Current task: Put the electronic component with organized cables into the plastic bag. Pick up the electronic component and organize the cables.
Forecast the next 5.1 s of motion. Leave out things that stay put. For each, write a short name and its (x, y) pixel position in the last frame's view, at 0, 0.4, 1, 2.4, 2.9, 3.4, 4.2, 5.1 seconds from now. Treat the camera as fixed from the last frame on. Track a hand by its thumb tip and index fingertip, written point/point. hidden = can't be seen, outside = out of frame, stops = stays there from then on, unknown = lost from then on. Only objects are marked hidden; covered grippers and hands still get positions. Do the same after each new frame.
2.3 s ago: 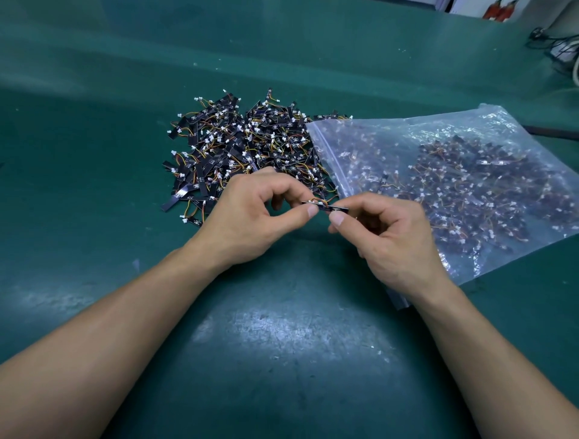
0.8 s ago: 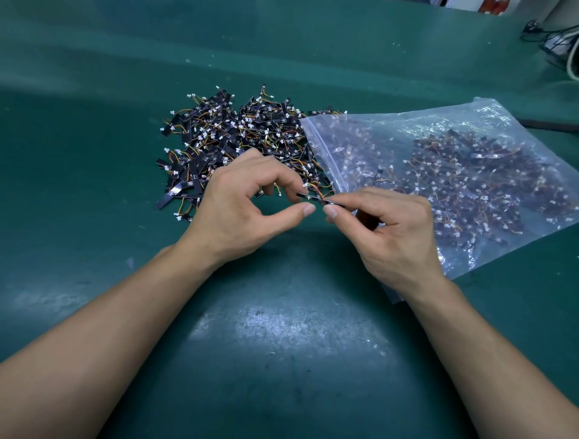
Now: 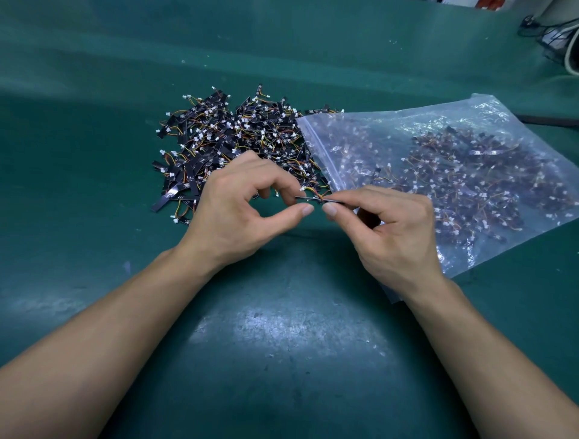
clear plastic zip bag of components: (441, 182) (441, 182) (441, 182) (441, 182) (441, 182) (441, 182) (448, 181) (459, 180)
left hand: (306, 202)/(294, 199) (305, 201)/(294, 202) (307, 205)/(296, 205) (307, 208)/(305, 206) (310, 210)/(310, 203) (307, 209)/(305, 209) (304, 201)/(287, 209) (368, 192)/(352, 207)
right hand: (330, 202)/(328, 199) (331, 201)/(328, 199) (329, 206)/(325, 204) (329, 206)/(327, 211) (329, 204)/(328, 213) (326, 206)/(324, 216) (360, 204)/(357, 183) (378, 184)/(374, 168)

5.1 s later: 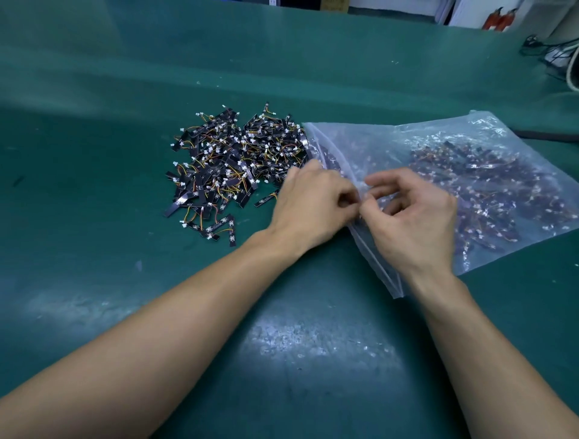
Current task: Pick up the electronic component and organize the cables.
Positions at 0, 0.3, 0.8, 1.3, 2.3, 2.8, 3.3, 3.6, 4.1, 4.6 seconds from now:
clear plastic zip bag of components: (444, 191) (435, 193) stops
left hand: (362, 202)/(347, 216) (270, 199)/(280, 185) (268, 194)/(282, 182) (284, 184)/(287, 183) (309, 215)/(308, 223) (309, 213)/(307, 220) (304, 215)/(305, 220) (308, 215)/(307, 220) (310, 217)/(311, 219) (310, 218)/(305, 226)
right hand: (370, 194)/(366, 179) (337, 211)/(338, 207) (337, 209)/(334, 208) (329, 212)/(328, 213) (327, 209)/(323, 218) (321, 213)/(316, 223) (321, 213)/(318, 222) (321, 212)/(319, 224) (324, 214)/(321, 228) (320, 219)/(317, 233)

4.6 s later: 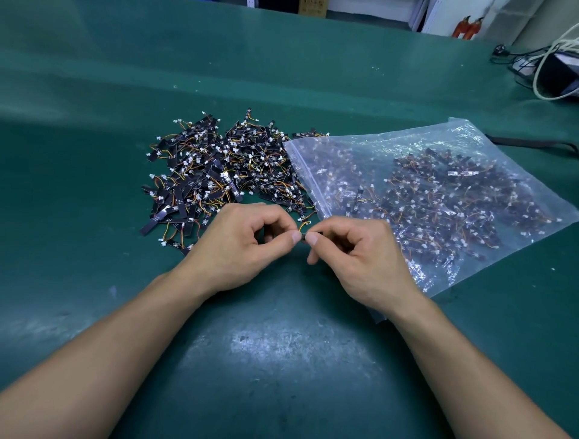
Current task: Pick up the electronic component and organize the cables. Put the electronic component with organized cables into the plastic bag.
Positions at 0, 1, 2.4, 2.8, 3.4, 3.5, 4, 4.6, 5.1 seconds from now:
clear plastic zip bag of components: (422, 202) (422, 202) (422, 202) (422, 202) (422, 202) (422, 202) (422, 202) (429, 201) (436, 200)
left hand: (299, 234)/(294, 242) (293, 232)/(295, 239) (294, 234)/(294, 239) (294, 233)/(293, 239) (295, 235)/(294, 239) (293, 233)/(292, 239) (292, 232)/(293, 239) (290, 222)/(290, 228) (356, 213)/(353, 226)
right hand: (309, 235)/(306, 249) (312, 231)/(308, 243) (315, 229)/(310, 238) (313, 228)/(307, 237) (312, 231)/(307, 241) (313, 230)/(307, 240) (317, 230)/(309, 229) (363, 219)/(348, 205) (377, 207)/(366, 184)

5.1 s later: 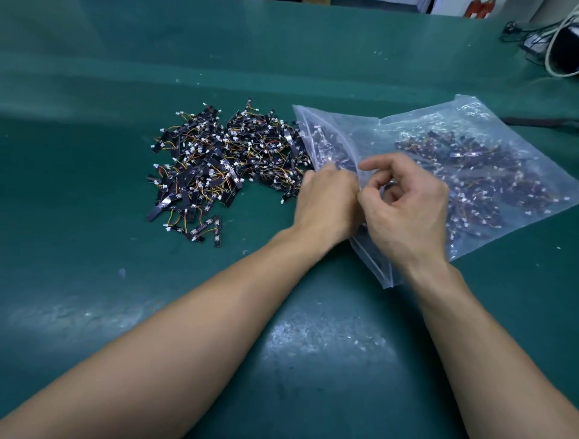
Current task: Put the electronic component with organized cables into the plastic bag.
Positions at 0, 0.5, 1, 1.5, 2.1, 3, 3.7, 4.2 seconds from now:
clear plastic zip bag of components: (430, 177) (421, 182) stops
left hand: (353, 196)/(350, 208) (297, 198)/(291, 198) (276, 185)/(273, 193) (273, 181)/(271, 188) (299, 191)/(296, 198) (309, 214)/(309, 199) (299, 196)/(306, 197) (302, 196)/(307, 200)
right hand: (371, 187)/(359, 164) (336, 217)/(328, 205) (325, 212)/(326, 206) (326, 210)/(328, 206) (322, 199)/(317, 204) (318, 202)/(309, 208) stops

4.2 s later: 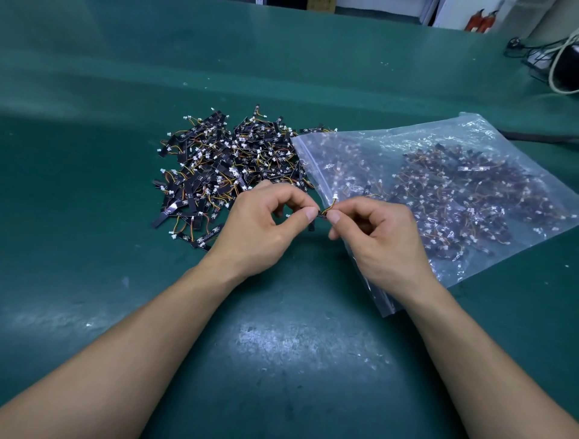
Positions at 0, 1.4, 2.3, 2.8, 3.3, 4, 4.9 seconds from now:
small black circuit strip with orange wires: (323, 213) (324, 212) (322, 211) (323, 210) (324, 212) (323, 212) (331, 202)
right hand: (330, 211)/(325, 220) (333, 210)/(330, 223) (330, 209)/(327, 219) (331, 210)/(326, 218) (333, 209)/(329, 218) (332, 210)/(328, 221) (379, 197)/(369, 185)

